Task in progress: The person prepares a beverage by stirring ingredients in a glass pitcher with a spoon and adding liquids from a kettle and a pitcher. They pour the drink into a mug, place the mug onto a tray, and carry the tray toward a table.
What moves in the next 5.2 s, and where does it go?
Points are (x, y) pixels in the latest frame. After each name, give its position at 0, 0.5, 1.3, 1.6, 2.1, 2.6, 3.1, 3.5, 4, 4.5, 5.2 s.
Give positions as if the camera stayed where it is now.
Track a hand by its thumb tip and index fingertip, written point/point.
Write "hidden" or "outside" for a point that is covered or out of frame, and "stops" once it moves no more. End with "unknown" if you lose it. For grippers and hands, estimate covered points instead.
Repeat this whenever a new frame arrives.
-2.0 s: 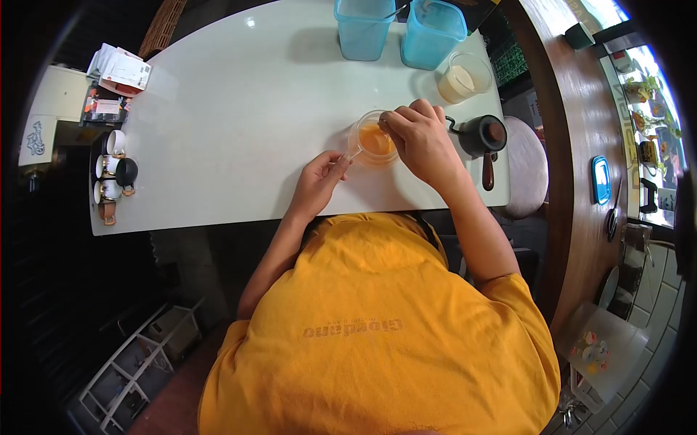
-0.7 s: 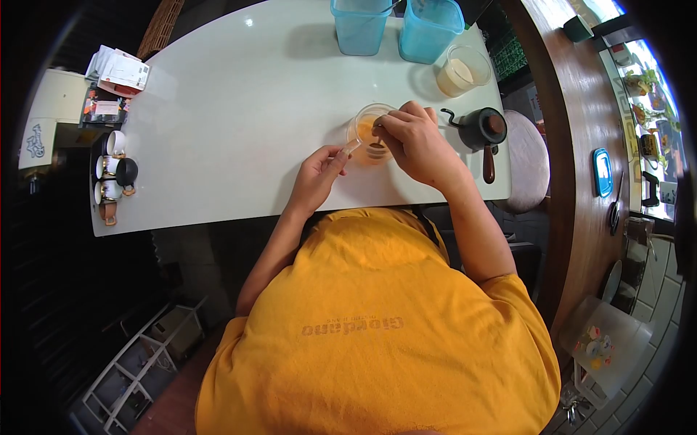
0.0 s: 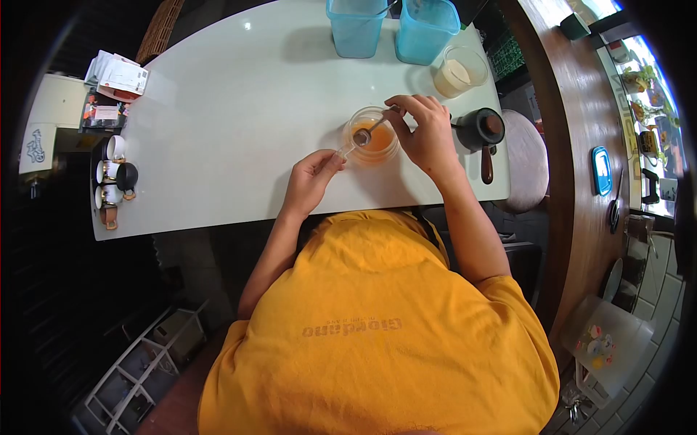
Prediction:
long serving spoon with dark handle: (387, 9) (387, 9) (375, 5) (394, 2) (380, 4) outside (375, 2) (374, 7) outside (431, 38) (431, 119)
left hand: (338, 158)/(344, 157) (332, 160)/(338, 155) (313, 155)/(318, 152) (315, 154)/(320, 152) (326, 157)/(335, 153) unknown
right hand: (391, 114)/(390, 106) (393, 32)/(411, 21) outside/(380, 2) outside outside outside/(378, 4) unknown

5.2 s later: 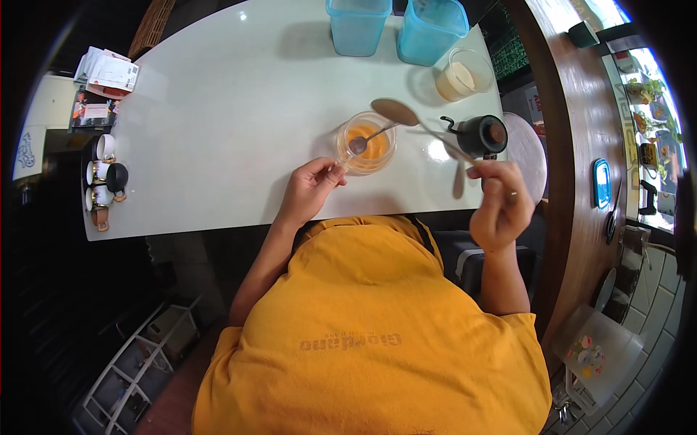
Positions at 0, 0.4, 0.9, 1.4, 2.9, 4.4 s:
long serving spoon with dark handle: (438, 136) (525, 88) (498, 77) (507, 85) (522, 109) (529, 96)
left hand: (339, 169)/(344, 169) (340, 169)/(344, 170) (340, 170)/(344, 168) (341, 168)/(344, 170) (323, 164)/(329, 161) (321, 166)/(329, 167)
right hand: (491, 173)/(484, 167) (569, 109)/(558, 100) (529, 79)/(523, 80) (545, 97)/(536, 93) (571, 161)/(564, 148) (573, 119)/(561, 110)

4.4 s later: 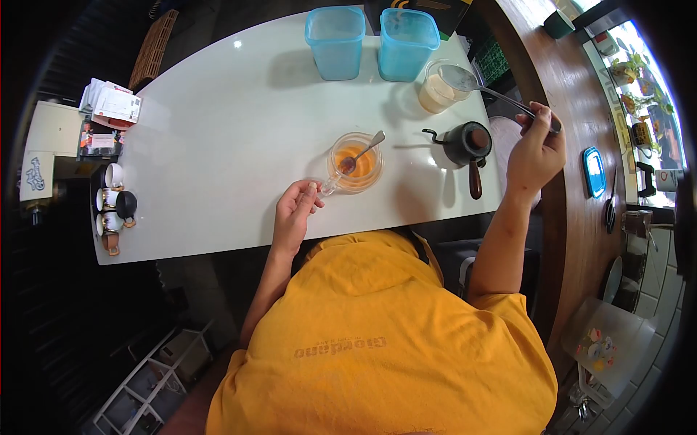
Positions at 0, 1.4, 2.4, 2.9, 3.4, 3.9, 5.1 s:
clear glass pitcher with handle: (355, 162) (316, 176) (193, 279) (178, 310) (170, 313) (176, 314) (216, 264)
small metal spoon: (362, 153) (362, 153) (362, 153) (243, 241) (222, 257) (214, 278) (125, 230)
long serving spoon with dark handle: (498, 96) (467, 97) (476, 103) stops
left hand: (312, 187)/(321, 187) (294, 203)/(297, 219) (188, 309)/(199, 317) (178, 336)/(187, 343) (173, 340)/(180, 349) (175, 340)/(182, 344) (199, 293)/(213, 303)
right hand: (546, 111)/(534, 104) (509, 103)/(500, 102) (259, 214)/(259, 205) (178, 311)/(172, 288) (166, 316)/(164, 295) (175, 320)/(172, 297) (237, 254)/(232, 235)

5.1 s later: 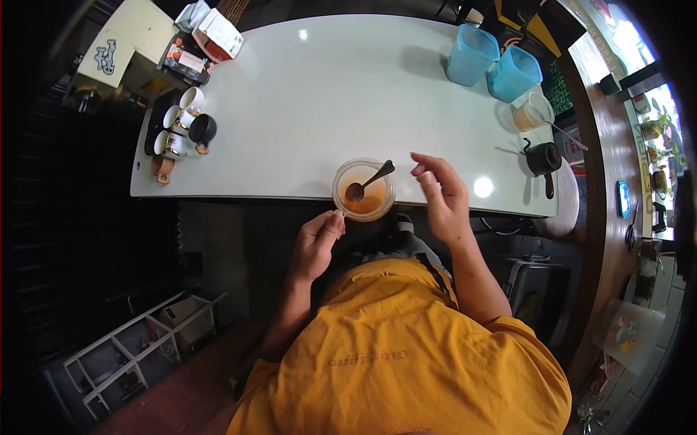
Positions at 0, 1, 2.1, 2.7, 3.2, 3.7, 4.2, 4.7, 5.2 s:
clear glass pitcher with handle: (364, 190) (451, 138) (326, 134) (329, 132) (342, 129) (359, 132) (365, 130) (360, 126) (359, 129)
black gooseneck kettle with wooden handle: (543, 159) (542, 157) (394, 57) (390, 57) (410, 59) (425, 62) (427, 61) (428, 59) (435, 57)
left hand: (336, 216)/(341, 233) (431, 153)/(424, 178) (314, 157)/(323, 175) (316, 156)/(329, 172) (333, 152)/(341, 171) (344, 153)/(355, 171) stops
right hand: (421, 175)/(416, 158) (550, 175)/(538, 177) (422, 80)/(422, 87) (417, 79)/(418, 82) (437, 84)/(436, 86) (452, 89)/(451, 90) (454, 87)/(452, 87) (455, 86)/(455, 87) (461, 83)/(460, 87)

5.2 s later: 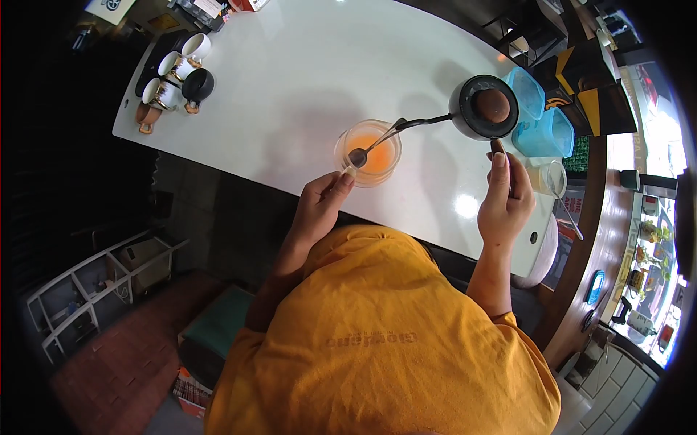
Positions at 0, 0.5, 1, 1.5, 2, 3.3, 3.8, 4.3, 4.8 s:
clear glass pitcher with handle: (367, 152) (366, 155) (369, 158) (372, 154) (370, 153) (370, 163) (382, 160) (403, 157) (440, 174)
black gooseneck kettle with wooden handle: (484, 108) (488, 109) (485, 111) (478, 111) (483, 113) (490, 108) (485, 112) (510, 135) (544, 181)
left hand: (347, 175)/(348, 195) (346, 176)/(347, 196) (347, 179)/(348, 199) (350, 180)/(352, 198) (350, 178)/(349, 198) (350, 182)/(346, 202) (360, 181)/(358, 200) (378, 176)/(373, 195) (418, 184)/(408, 201)
right hand: (500, 155)/(495, 153) (504, 156)/(499, 152) (502, 157)/(495, 155) (494, 161)/(492, 156) (498, 162)/(496, 156) (505, 155)/(502, 152) (502, 159)/(496, 156) (517, 182)/(516, 175) (540, 220)/(538, 217)

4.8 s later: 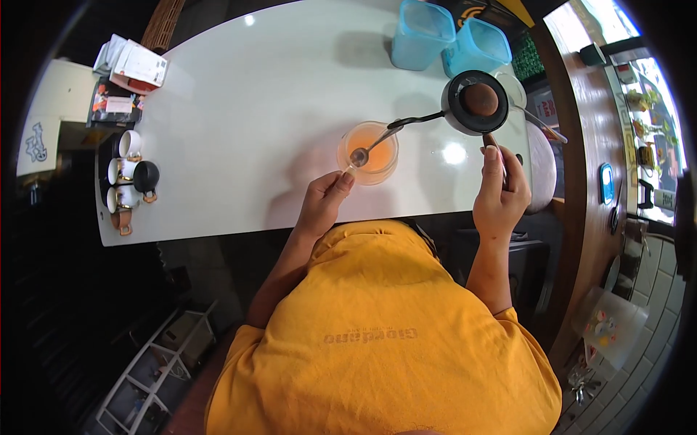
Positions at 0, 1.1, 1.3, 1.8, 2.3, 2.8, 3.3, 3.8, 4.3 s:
clear glass pitcher with handle: (367, 152) (412, 145) (411, 146) (409, 145) (392, 155) (368, 159) (356, 161) stops
small metal spoon: (376, 144) (376, 144) (376, 144) (376, 144) (377, 144) (365, 150) (364, 141) (379, 163) (369, 151)
black gooseneck kettle with wooden handle: (475, 103) (504, 146) (502, 144) stops
left hand: (348, 174)/(350, 194) (393, 161)/(390, 182) (393, 163)/(391, 182) (391, 161)/(389, 182) (374, 172)/(376, 189) (358, 176)/(357, 192) (351, 179)/(341, 199) (352, 181)/(349, 193) (354, 183)/(343, 198)
right hand: (491, 150)/(489, 146) (517, 171)/(506, 166) (514, 169)/(505, 164) (512, 168)/(506, 166) (424, 143)/(429, 130) (391, 145)/(392, 140) (383, 145)/(378, 144) (387, 155)/(385, 154) (378, 159)/(373, 154)

